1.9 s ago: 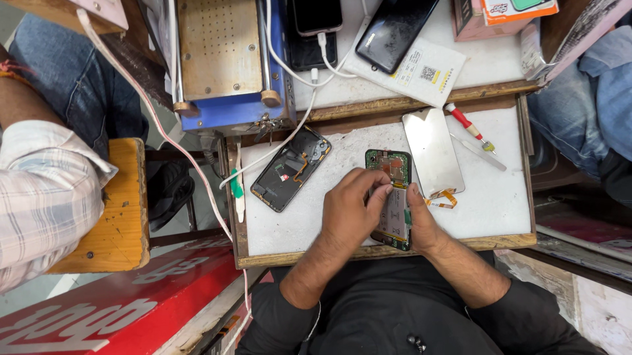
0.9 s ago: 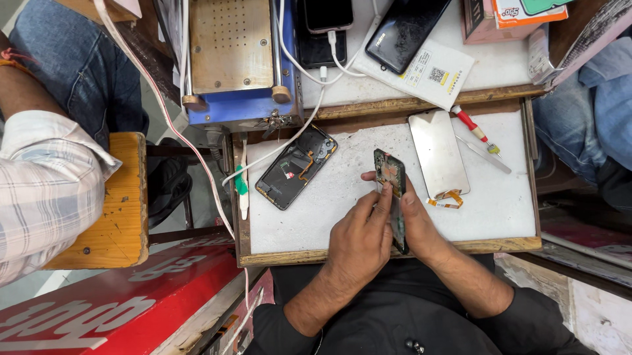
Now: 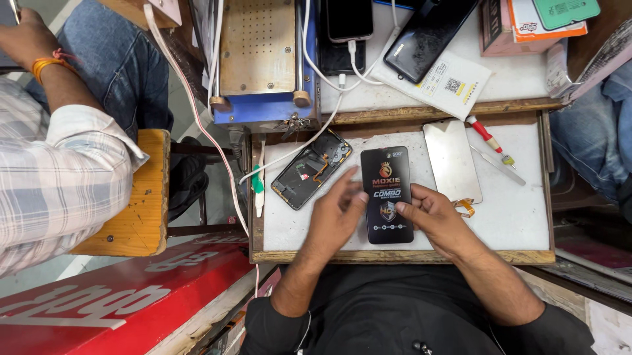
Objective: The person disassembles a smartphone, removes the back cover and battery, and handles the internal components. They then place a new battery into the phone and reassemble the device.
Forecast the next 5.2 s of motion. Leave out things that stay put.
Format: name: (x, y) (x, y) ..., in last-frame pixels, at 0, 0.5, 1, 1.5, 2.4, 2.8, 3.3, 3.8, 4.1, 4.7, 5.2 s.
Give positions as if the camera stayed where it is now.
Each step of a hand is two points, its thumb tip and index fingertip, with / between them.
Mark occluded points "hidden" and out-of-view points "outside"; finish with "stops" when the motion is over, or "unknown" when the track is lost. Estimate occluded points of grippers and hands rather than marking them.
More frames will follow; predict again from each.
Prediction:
smartphone chassis with green circuit board: (387, 195) (398, 187) (395, 185) (369, 211) (370, 211) (365, 206) (344, 201) (347, 207) (368, 207) (398, 206) (414, 220)
white battery with yellow edges: hidden hidden hidden (379, 220) (376, 223) (383, 213) (390, 203) (463, 79) stops
Moxie display panel with yellow back: (387, 195) (399, 187) (397, 185) hidden hidden (364, 206) (344, 201) (347, 208) hidden hidden hidden
left hand: (361, 197)/(357, 170) (337, 156)/(328, 141) (407, 225)/(369, 164) (348, 228)/(393, 203) (357, 229)/(389, 206) (382, 228)/(363, 181) (367, 228)/(328, 177) (364, 242)/(334, 192) (344, 216)/(392, 197) (368, 201)/(366, 191) (374, 212)/(386, 202)
right hand: (397, 206)/(389, 197) (407, 198)/(397, 185) (407, 207)/(395, 190) (398, 214)/(396, 194) (384, 204)/(384, 190) (398, 197)/(390, 172) (397, 198)/(385, 175) (487, 115)/(489, 88) (411, 190)/(410, 154) (437, 163)/(391, 147) (402, 172)/(370, 172)

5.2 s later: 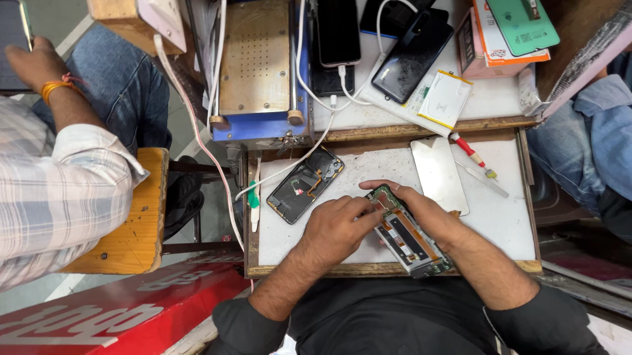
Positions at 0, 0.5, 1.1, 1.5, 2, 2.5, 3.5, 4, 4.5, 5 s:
smartphone chassis with green circuit board: (407, 232) (409, 229) (396, 213) (406, 202) (400, 198) (383, 176) (370, 238) (370, 238) (370, 238) hidden
Moxie display panel with yellow back: hidden hidden hidden hidden hidden (424, 249) (348, 224) (385, 177) (435, 89) (501, 30)
Crown display panel with green back: (522, 22) (522, 22) (522, 22) (522, 22) (522, 22) (522, 22) (522, 22) (522, 22) outside (572, 171)
left hand: (368, 224)/(380, 214) (372, 227)/(379, 216) (377, 234)/(383, 228) (401, 265)/(369, 215) (397, 252)/(347, 199) (355, 239)/(319, 177) (346, 249)/(345, 230) (376, 199)/(377, 174) (426, 108)/(424, 93) (502, 47)/(493, 35)
right hand: (394, 185)/(363, 186) (395, 183)/(367, 187) (402, 171)/(372, 170) (438, 167)/(410, 150) (442, 179)/(403, 164) (433, 211)/(406, 198) (482, 117)/(492, 90) (495, 68)/(518, 36) (495, 46)/outside (517, 198)/(585, 145)

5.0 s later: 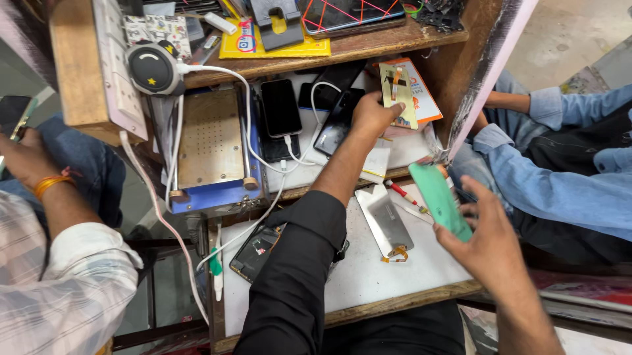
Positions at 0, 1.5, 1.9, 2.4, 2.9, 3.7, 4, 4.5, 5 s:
smartphone chassis with green circuit board: hidden (315, 257) (341, 234) (361, 241) (357, 238) (340, 251) (338, 250) (337, 251) (347, 254)
Crown display panel with green back: (440, 202) (266, 305) (257, 319) (261, 285) (314, 290) (340, 251) (338, 250) (337, 251) hidden
left hand: (403, 106)/(396, 98) (276, 323)/(269, 285) (258, 349)/(274, 290) (286, 313)/(272, 264) (346, 321)/(302, 273) (378, 297)/(339, 240) (374, 289)/(340, 238) (315, 285)/(310, 273) (347, 280)/(343, 260)
right hand: (435, 225)/(469, 175) (330, 260)/(333, 226) (359, 222)/(357, 195) (373, 251)/(372, 220) (403, 231)/(371, 213) (390, 260)/(362, 213) (382, 252)/(353, 215) (366, 236)/(353, 204) (383, 219)/(349, 204)

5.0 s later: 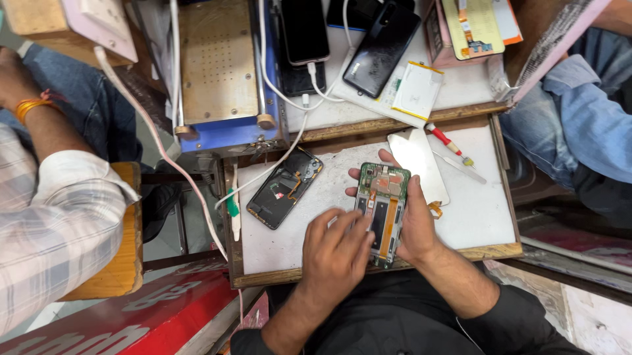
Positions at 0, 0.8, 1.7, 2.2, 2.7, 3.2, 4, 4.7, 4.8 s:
smartphone chassis with green circuit board: (379, 214) (378, 224) (372, 219) (377, 216) (380, 214) (381, 211) (379, 214) (368, 209) (352, 208)
white battery with yellow edges: (417, 91) (417, 91) (421, 85) (404, 87) (358, 229) (369, 221) (371, 222) hidden hidden
left hand: (371, 237)/(370, 216) (359, 219)/(368, 198) (427, 98)/(413, 72) (417, 89)/(411, 66) (356, 243)/(352, 216) (376, 246)/(363, 214) (370, 244)/(381, 209) (372, 247)/(360, 211) (340, 229)/(334, 202)
right hand: (420, 173)/(379, 153) (411, 185)/(371, 164) (383, 222)/(375, 168) (392, 224)/(384, 165) (388, 237)/(389, 163) (384, 241)/(388, 166) (389, 246)/(382, 169) (392, 190)/(370, 166) (373, 200)/(372, 164)

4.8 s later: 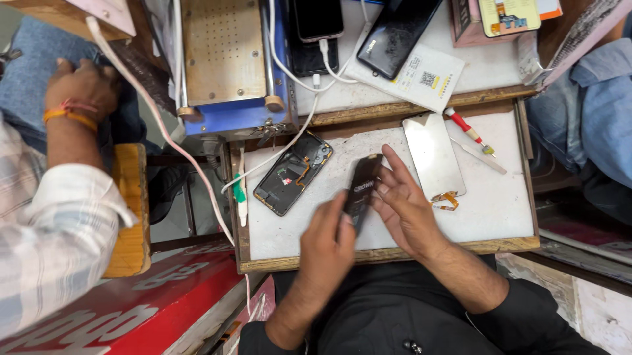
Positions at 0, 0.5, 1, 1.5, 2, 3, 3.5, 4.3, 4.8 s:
left hand: (347, 216)/(341, 189) (376, 226)/(352, 170) (382, 225)/(359, 170) (384, 224)/(362, 171) (385, 223)/(364, 171) (387, 225)/(361, 171) (387, 225)/(359, 171) (388, 222)/(360, 169) (390, 225)/(364, 173)
right hand: (383, 188)/(383, 149) (382, 198)/(369, 183) (382, 201)/(374, 183) (383, 200)/(376, 182) (384, 200)/(376, 181) (388, 200)/(383, 178) stops

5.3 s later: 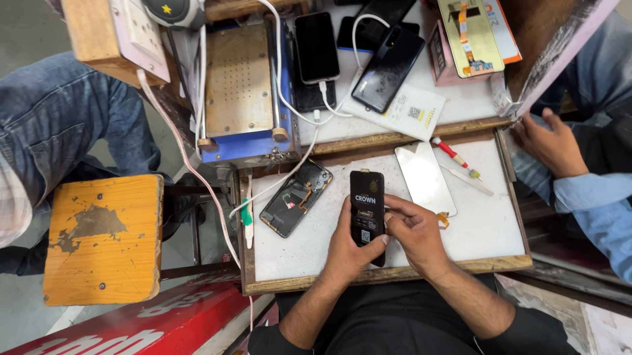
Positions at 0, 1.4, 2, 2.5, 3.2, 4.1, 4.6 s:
smartphone chassis with green circuit board: (367, 218) (371, 196) (363, 201) (365, 206) (366, 207) (353, 210) (361, 214)
Crown display panel with green back: (367, 218) (371, 196) (363, 201) (365, 206) (366, 207) (353, 210) (361, 214)
left hand: (388, 239)/(365, 194) (350, 236)/(356, 236) (345, 229)/(352, 224) (351, 229)/(346, 207) (354, 226)/(355, 216) (345, 227)/(350, 219) (351, 234)/(356, 223)
right hand: (389, 218)/(380, 198) (393, 195)/(389, 187) (384, 198)/(380, 189) (386, 203)/(383, 194) (386, 205)/(382, 195) (450, 233)/(440, 214) (441, 209)/(436, 188)

